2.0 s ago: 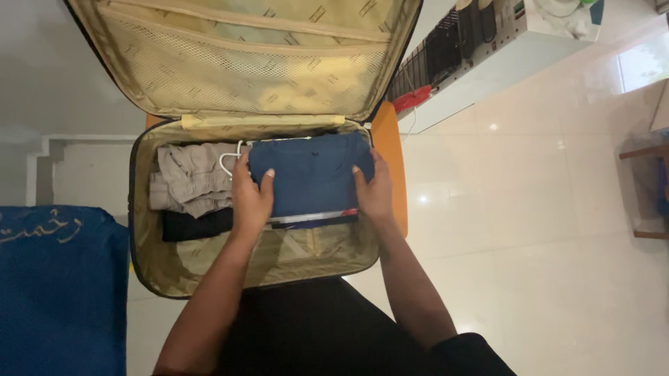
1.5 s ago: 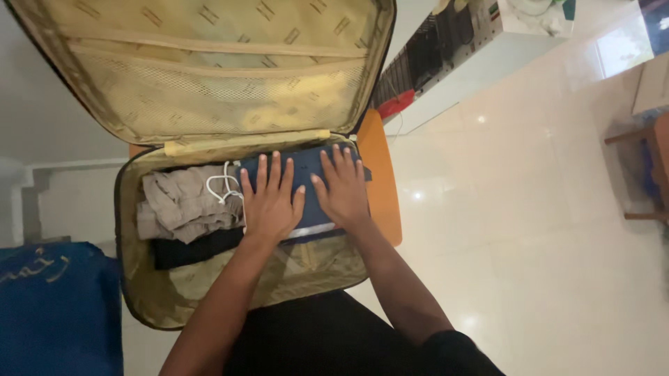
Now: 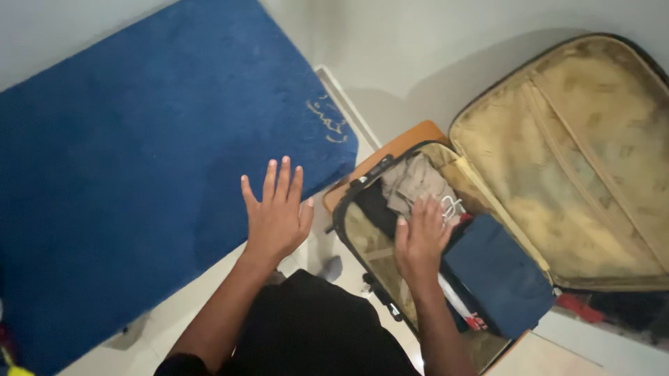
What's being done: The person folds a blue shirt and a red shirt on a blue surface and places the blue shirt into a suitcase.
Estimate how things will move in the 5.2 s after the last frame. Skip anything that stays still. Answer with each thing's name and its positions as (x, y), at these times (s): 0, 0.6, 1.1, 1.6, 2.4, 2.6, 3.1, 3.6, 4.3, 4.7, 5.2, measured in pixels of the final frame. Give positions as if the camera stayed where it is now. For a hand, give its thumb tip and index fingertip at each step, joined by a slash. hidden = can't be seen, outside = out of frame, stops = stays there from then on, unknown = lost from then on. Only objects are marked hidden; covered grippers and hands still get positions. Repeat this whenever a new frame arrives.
left hand: (307, 201)/(296, 169) (95, 170)/(61, 127) outside outside outside outside outside outside unknown
right hand: (402, 221)/(420, 197) (176, 168)/(192, 127) (12, 166)/(15, 121) outside outside outside outside outside outside outside outside

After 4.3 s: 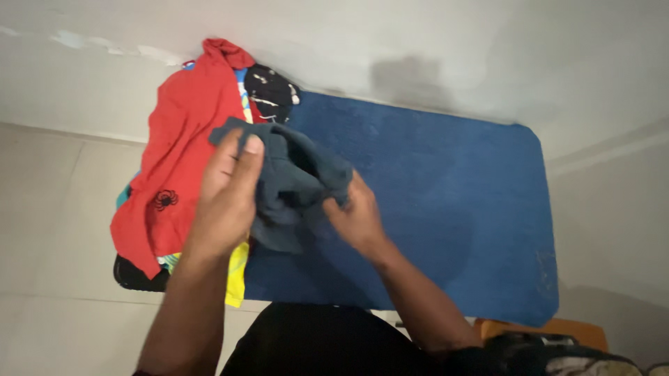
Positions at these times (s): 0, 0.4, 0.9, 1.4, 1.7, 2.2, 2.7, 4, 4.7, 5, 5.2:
dark teal-blue t-shirt: (287, 178) (348, 186) (360, 204) (353, 179) (376, 194) (343, 173) (364, 205) (418, 190) (398, 192) (384, 180) (383, 185)
left hand: (254, 143)/(271, 141) (284, 210)/(269, 137) (260, 158)/(270, 149) (257, 94)/(247, 96) (332, 189)/(320, 184) (335, 231)/(325, 225) (457, 255)/(456, 245) (374, 152)/(370, 151) (344, 142)/(337, 144) (316, 93)/(307, 94) (305, 92)/(298, 93)
right hand: (326, 198)/(326, 182) (501, 166)/(492, 171) (509, 195)/(500, 196) (556, 298)/(552, 286) (503, 167)/(505, 165) (448, 93)/(438, 75) (446, 151)/(452, 137) (494, 171)/(512, 162) (440, 121)/(445, 120) (446, 107)/(449, 110) (434, 119)/(437, 107)

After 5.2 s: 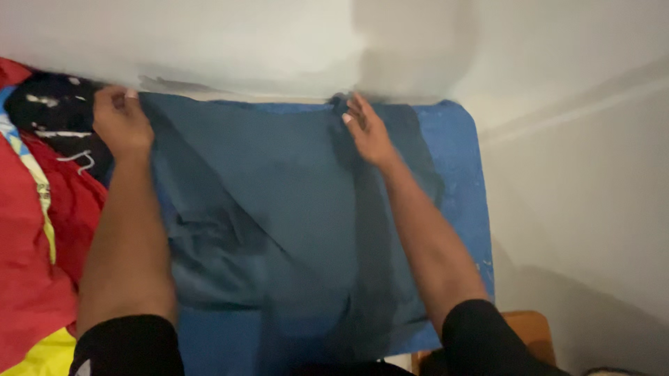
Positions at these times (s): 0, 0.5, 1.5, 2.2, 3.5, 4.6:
dark teal-blue t-shirt: (293, 209) (297, 208) (291, 221) (289, 236) (286, 204) (297, 205)
left hand: (137, 94)/(127, 95) (177, 258)/(140, 257) (165, 355)/(148, 359) (148, 368)/(136, 367) (170, 296)/(143, 302) (260, 266)/(243, 261)
right hand: (349, 118)/(354, 97) (409, 268)/(449, 262) (421, 326)/(426, 318) (453, 334)/(443, 325) (430, 201)/(429, 195) (438, 236)/(453, 221)

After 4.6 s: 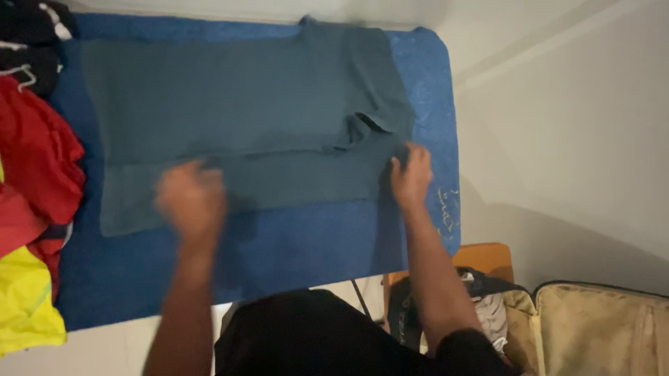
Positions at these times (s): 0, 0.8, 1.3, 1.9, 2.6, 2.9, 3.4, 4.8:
dark teal-blue t-shirt: (256, 123) (254, 129) (247, 126) (268, 123) (256, 127) (261, 129) (260, 137) (253, 148)
left hand: (212, 172)/(195, 168) (340, 173)/(357, 166) (351, 193)/(349, 165) (150, 54)/(142, 37) (109, 43)/(109, 38) (103, 40)/(103, 33) (100, 42)/(103, 36) (90, 134)/(89, 129)
right hand: (395, 159)/(410, 142) (410, 173)/(414, 164) (399, 173)/(409, 164) (352, 38)/(357, 31) (355, 33)/(362, 36) (356, 42)/(359, 29) (345, 34)/(355, 44) (363, 178)/(365, 173)

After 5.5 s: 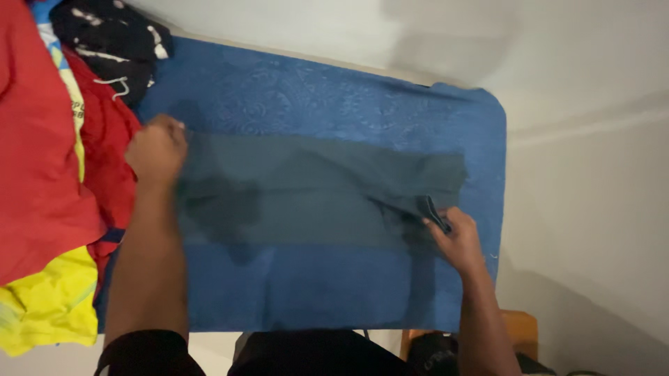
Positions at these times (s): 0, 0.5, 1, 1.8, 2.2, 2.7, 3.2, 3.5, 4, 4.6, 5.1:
dark teal-blue t-shirt: (314, 194) (312, 193) (313, 190) (297, 202) (301, 209) (295, 206) (301, 201) (302, 198) (304, 198) (299, 194) (304, 196)
left hand: (183, 125)/(172, 124) (173, 119)/(167, 123) (172, 109)/(156, 113) (384, 244)/(400, 233) (409, 205)/(406, 189) (391, 175)/(379, 159) (391, 169)/(380, 154) (396, 177)/(398, 167) (407, 220)/(412, 176) (394, 237)/(393, 228) (417, 198)/(413, 166)
right hand: (427, 220)/(436, 219) (422, 230)/(430, 226) (426, 234)/(431, 228) (427, 242)/(418, 208) (460, 219)/(461, 208) (461, 163)/(457, 175) (455, 170)/(467, 168) (468, 147)/(480, 145) (444, 188)/(464, 172) (446, 243)/(444, 236) (436, 169)/(457, 166)

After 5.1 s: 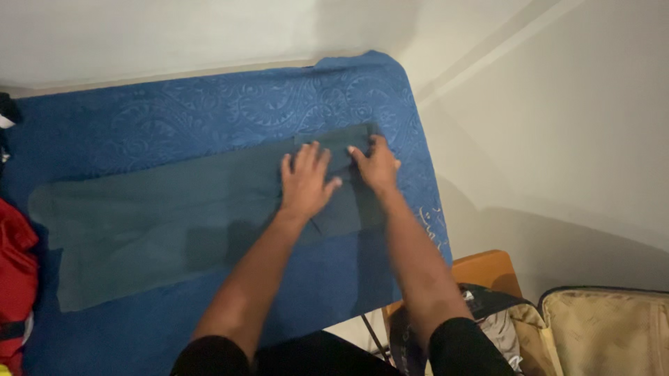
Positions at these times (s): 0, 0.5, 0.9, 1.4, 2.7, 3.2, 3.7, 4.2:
dark teal-blue t-shirt: (217, 215) (216, 221) (216, 218) (218, 216) (228, 199) (228, 199) (233, 219) (209, 221)
left hand: (338, 183)/(325, 152) (325, 199)/(323, 184) (328, 185)/(318, 170) (324, 157)/(321, 148) (324, 172)/(320, 147) (140, 182)/(120, 167) (66, 189)/(51, 185) (57, 189)/(20, 172)
right hand: (353, 147)/(373, 138) (373, 188)/(393, 144) (377, 172)/(378, 169) (376, 131)/(377, 124) (348, 157)/(364, 135) (290, 193)/(308, 163) (70, 315)/(72, 299) (29, 350)/(49, 316)

